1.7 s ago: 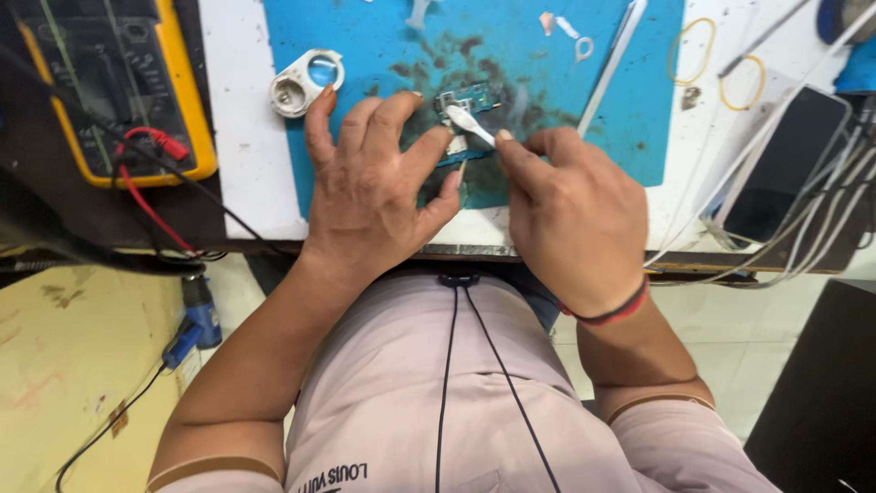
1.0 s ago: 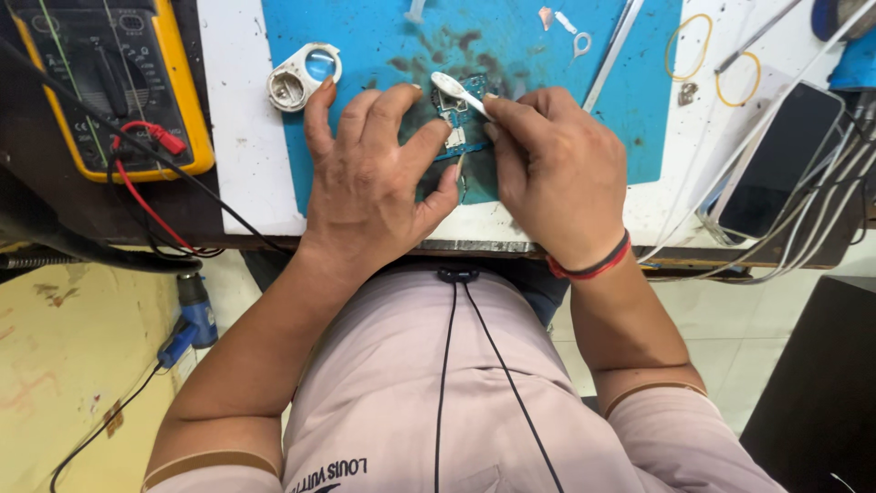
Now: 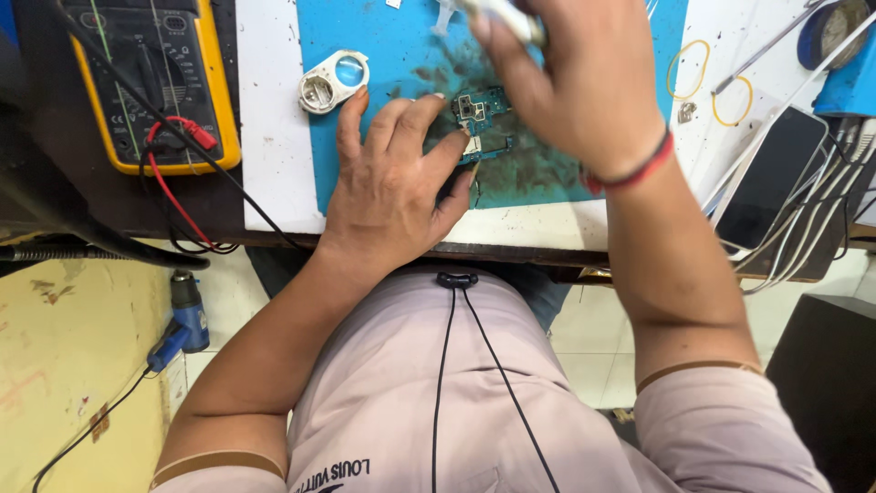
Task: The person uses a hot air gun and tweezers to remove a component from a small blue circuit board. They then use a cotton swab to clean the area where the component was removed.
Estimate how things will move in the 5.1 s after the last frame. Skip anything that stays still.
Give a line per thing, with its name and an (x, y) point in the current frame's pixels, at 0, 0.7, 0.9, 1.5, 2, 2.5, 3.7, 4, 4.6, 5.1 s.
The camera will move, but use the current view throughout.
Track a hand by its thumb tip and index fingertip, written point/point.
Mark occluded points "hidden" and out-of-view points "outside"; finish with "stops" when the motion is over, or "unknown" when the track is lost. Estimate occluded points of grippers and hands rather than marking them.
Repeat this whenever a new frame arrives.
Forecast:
white toothbrush: (504, 14) (512, 78) (479, 89) (489, 86) (473, 97) (485, 103) (459, 2) (471, 73) (484, 101) (485, 38)
left hand: (467, 177)/(459, 139) (463, 176)/(458, 137) (463, 177)/(460, 134) (461, 175)/(458, 135) (461, 176)/(460, 140) (463, 176)/(463, 139) (461, 171)/(463, 137) (460, 171)/(463, 138) (460, 171)/(457, 141) (488, 174)/(441, 124)
right hand: (513, 52)/(528, 46) (544, 95)/(539, 70) (511, 97)/(519, 78) (525, 87)/(532, 71) (509, 100)/(517, 84) (529, 101)/(536, 86) (497, 8)/(502, 9) (500, 66)/(513, 54) (514, 93)/(538, 76) (517, 38)/(533, 40)

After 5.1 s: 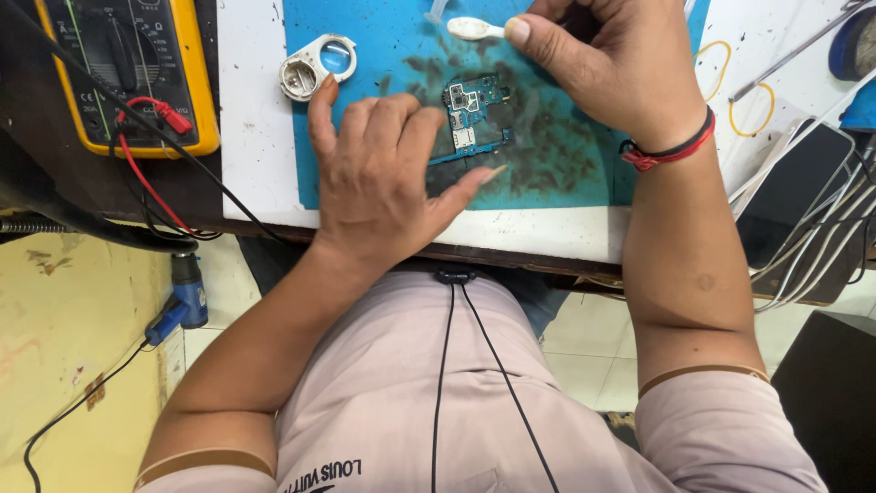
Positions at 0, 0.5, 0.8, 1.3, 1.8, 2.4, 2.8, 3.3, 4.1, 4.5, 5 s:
white toothbrush: (483, 29) (484, 48) (481, 68) (468, 108) (479, 98) (484, 96) (472, 108) (474, 114) (469, 115) (457, 123) (485, 108)
blue circuit board: (474, 116) (472, 118) (459, 121) (462, 126) (461, 125) (462, 124) (466, 129) stops
small sub-board with blue cable: hidden (367, 72) (373, 42) (407, 16) stops
left hand: (483, 174)/(434, 119) (454, 175)/(440, 112) (444, 175)/(429, 114) (452, 170)/(437, 111) (453, 172)/(436, 111) stops
right hand: (517, 29)/(535, 32) (517, 45)/(537, 40) (512, 64)/(534, 48) (509, 97)/(533, 74) (505, 97)/(530, 73) (507, 96)/(538, 71) (503, 104)/(537, 74) (501, 108)/(541, 82) (496, 114)/(539, 84) (494, 117)/(540, 85) (512, 109)/(558, 87)

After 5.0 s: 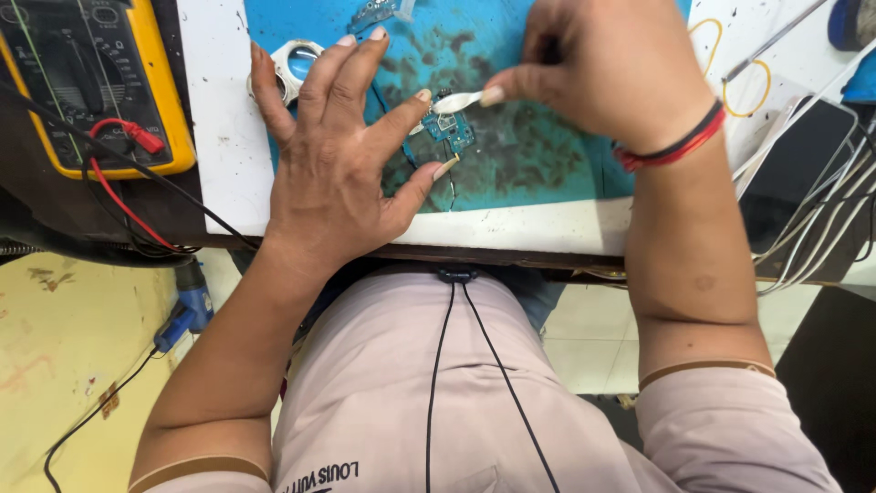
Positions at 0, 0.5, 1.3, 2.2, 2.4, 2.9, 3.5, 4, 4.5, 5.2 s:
white toothbrush: (461, 100) (497, 75) (482, 122) (458, 100) stops
left hand: (435, 172)/(422, 112) (430, 173)/(418, 112) (431, 168)/(415, 111) (429, 170)/(416, 111) (430, 170)/(413, 110) (428, 170)/(407, 121) (427, 168)/(397, 122) (426, 170)/(400, 119) stops
right hand: (489, 99)/(536, 73) (524, 73)/(564, 45) (507, 103)/(550, 77) (490, 95)/(536, 69) (489, 96)/(536, 72) (487, 97)/(535, 71) (485, 90)/(523, 59) (461, 118)/(444, 102) (463, 121)/(454, 104) (465, 117)/(451, 104)

